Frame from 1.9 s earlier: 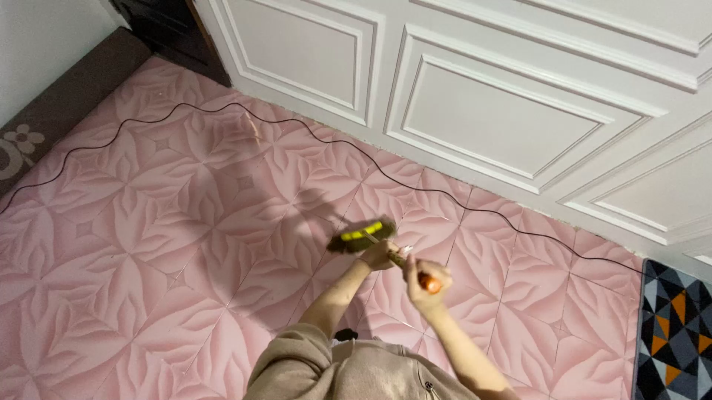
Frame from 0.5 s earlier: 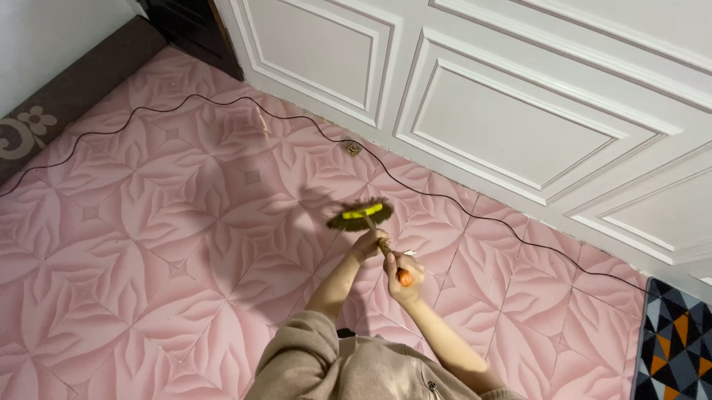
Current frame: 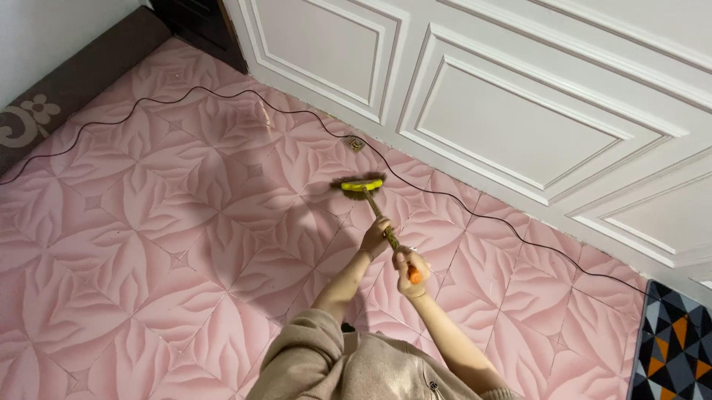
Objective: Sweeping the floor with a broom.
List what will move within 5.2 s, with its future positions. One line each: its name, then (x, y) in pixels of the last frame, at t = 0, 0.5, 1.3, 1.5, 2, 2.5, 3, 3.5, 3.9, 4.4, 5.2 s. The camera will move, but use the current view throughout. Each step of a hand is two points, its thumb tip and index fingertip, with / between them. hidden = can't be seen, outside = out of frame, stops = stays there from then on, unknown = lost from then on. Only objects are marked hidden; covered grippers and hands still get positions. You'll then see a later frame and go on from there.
broom with yellow-green head and orange-tipped handle: (379, 218) (399, 238) (371, 206) (387, 222) (371, 232) (379, 215) (420, 254) (363, 225) (395, 239) (382, 240) (439, 257)
left hand: (396, 232)/(392, 231) (418, 234)/(413, 239) (383, 220)/(381, 214) (402, 224)/(398, 221) (385, 238)/(384, 232) (398, 224)/(395, 220) (438, 259)/(439, 250) (376, 227)/(373, 227) (410, 244)/(410, 242) (396, 245)/(392, 246) (454, 257)/(438, 263)
right hand: (401, 252)/(402, 264) (454, 184)/(454, 208) (393, 230)/(390, 238) (459, 226)/(464, 245) (424, 251)/(423, 261) (450, 235)/(444, 248) (492, 216)/(496, 240) (377, 278)/(382, 286) (447, 237)/(441, 264) (400, 249)/(399, 259) (518, 230)/(512, 262)

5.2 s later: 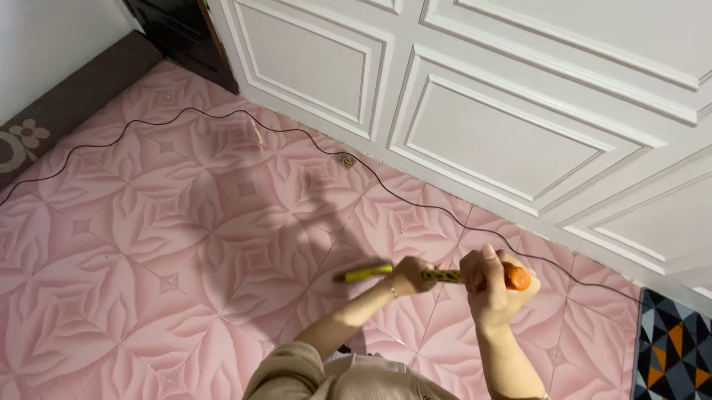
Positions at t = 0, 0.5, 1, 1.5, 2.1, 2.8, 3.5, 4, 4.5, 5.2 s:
broom with yellow-green head and orange-tipped handle: (421, 274) (390, 248) (387, 231) (416, 263) (367, 226) (401, 232) (343, 195) (368, 207) (326, 209) (374, 219)
left hand: (440, 272)/(424, 279) (404, 249)/(397, 253) (403, 241)/(396, 240) (431, 263)/(422, 261) (389, 230)/(385, 232) (419, 236)/(407, 245) (366, 210)/(357, 213) (389, 219)/(382, 222) (348, 216)/(340, 220) (405, 239)/(387, 242)
right hand: (489, 248)/(485, 280) (416, 260)/(418, 277) (427, 266)/(423, 272) (466, 215)/(473, 243) (394, 254)/(401, 266) (424, 165)/(436, 187) (358, 228)/(366, 236) (400, 142)/(407, 170) (337, 207)/(340, 219) (425, 175)/(421, 204)

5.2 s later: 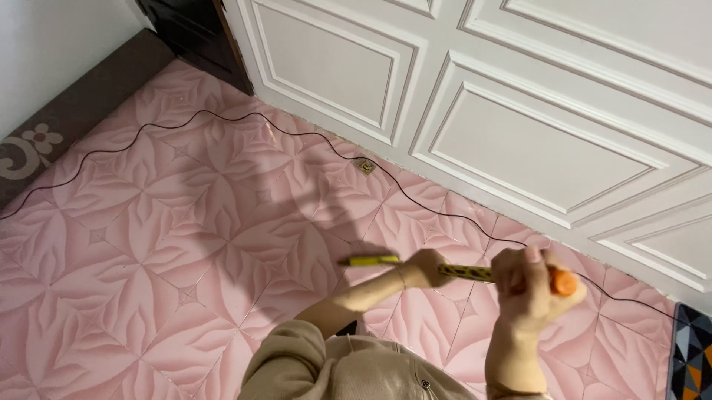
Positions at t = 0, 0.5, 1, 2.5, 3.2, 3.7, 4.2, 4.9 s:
broom with yellow-green head and orange-tipped handle: (434, 268) (413, 255) (387, 229) (406, 224) (407, 237) (361, 221) (438, 242) (367, 224)
left hand: (456, 276)/(434, 278) (431, 259)/(422, 263) (407, 242)/(400, 246) (435, 218)/(434, 193) (427, 243)/(433, 228) (377, 226)/(374, 229) (455, 248)/(457, 238) (385, 232)/(381, 233)
right hand: (532, 251)/(526, 286) (463, 261)/(464, 280) (431, 290)/(423, 289) (489, 223)/(483, 238) (464, 224)/(466, 248) (375, 251)/(381, 259) (497, 207)/(500, 241) (401, 249)/(402, 262)

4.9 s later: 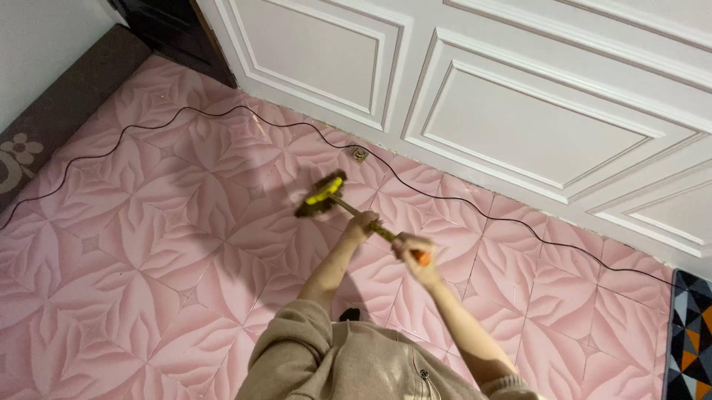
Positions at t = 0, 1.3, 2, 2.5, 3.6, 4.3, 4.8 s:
broom with yellow-green head and orange-tipped handle: (362, 219) (386, 226) (393, 226) (525, 266) (474, 266) (600, 310) (495, 282)
left hand: (382, 223)/(378, 225) (401, 227)/(400, 226) (405, 224)/(402, 226) (513, 254)/(505, 256) (476, 262)/(469, 265) (580, 290)/(577, 278) (492, 264)/(487, 267)
right hand: (398, 243)/(399, 256) (419, 224)/(418, 239) (443, 260)/(443, 270) (619, 210)/(613, 247) (549, 329)/(554, 348) outside (589, 304)/(591, 321)

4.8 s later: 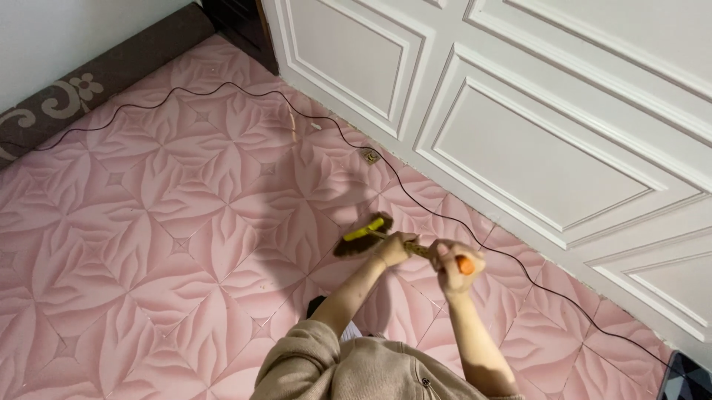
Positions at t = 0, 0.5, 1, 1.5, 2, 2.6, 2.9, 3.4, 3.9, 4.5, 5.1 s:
broom with yellow-green head and orange-tipped handle: (400, 242) (363, 226) (432, 254) (407, 250) (398, 249) (421, 236) (459, 258) (414, 241) (393, 235) (410, 230) (447, 253)
left hand: (419, 244)/(415, 246) (379, 238)/(379, 239) (449, 261)/(445, 263) (422, 256)/(419, 256) (413, 261)/(410, 260) (454, 246)/(434, 248) (479, 263)/(470, 262) (433, 248)/(433, 245) (409, 240)/(407, 239) (430, 241)/(432, 237) (466, 260)/(454, 264)
right hand: (443, 246)/(444, 266) (388, 274)/(393, 285) (505, 207)/(504, 240) (443, 243)/(442, 263) (430, 296)/(429, 293) (495, 268)/(495, 275) (531, 223)/(534, 239) (484, 244)/(484, 230) (448, 252)/(444, 252) (498, 250)/(491, 269) (490, 220)/(496, 238)

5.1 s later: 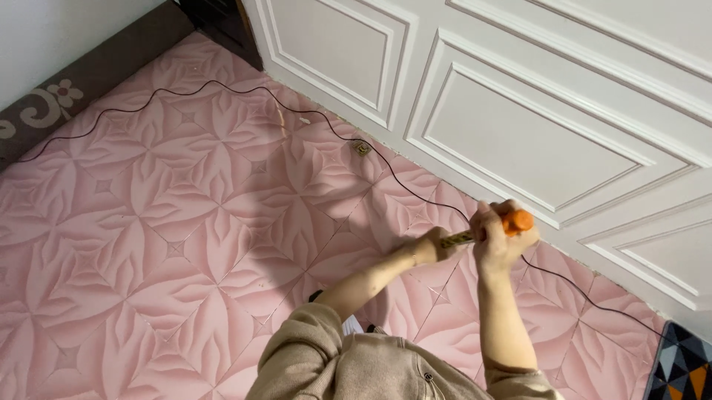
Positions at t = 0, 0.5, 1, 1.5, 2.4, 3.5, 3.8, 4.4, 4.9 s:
broom with yellow-green head and orange-tipped handle: (443, 242) (378, 234) (369, 217) (447, 245) (379, 232) (449, 294) (408, 280) (544, 375) (492, 316)
left hand: (462, 248)/(450, 253) (389, 237)/(387, 239) (383, 215)/(383, 217) (464, 249)/(449, 254) (400, 233)/(398, 242) (456, 292)/(448, 294) (425, 285)/(415, 290) (536, 355)/(533, 347) (492, 310)/(487, 318)
right hand: (485, 207)/(491, 225) (407, 243)/(409, 252) (403, 258)/(402, 261) (478, 185)/(483, 210) (406, 271)/(412, 282) (518, 308)/(517, 330) (434, 343)/(436, 353) outside (542, 384)/(545, 397)

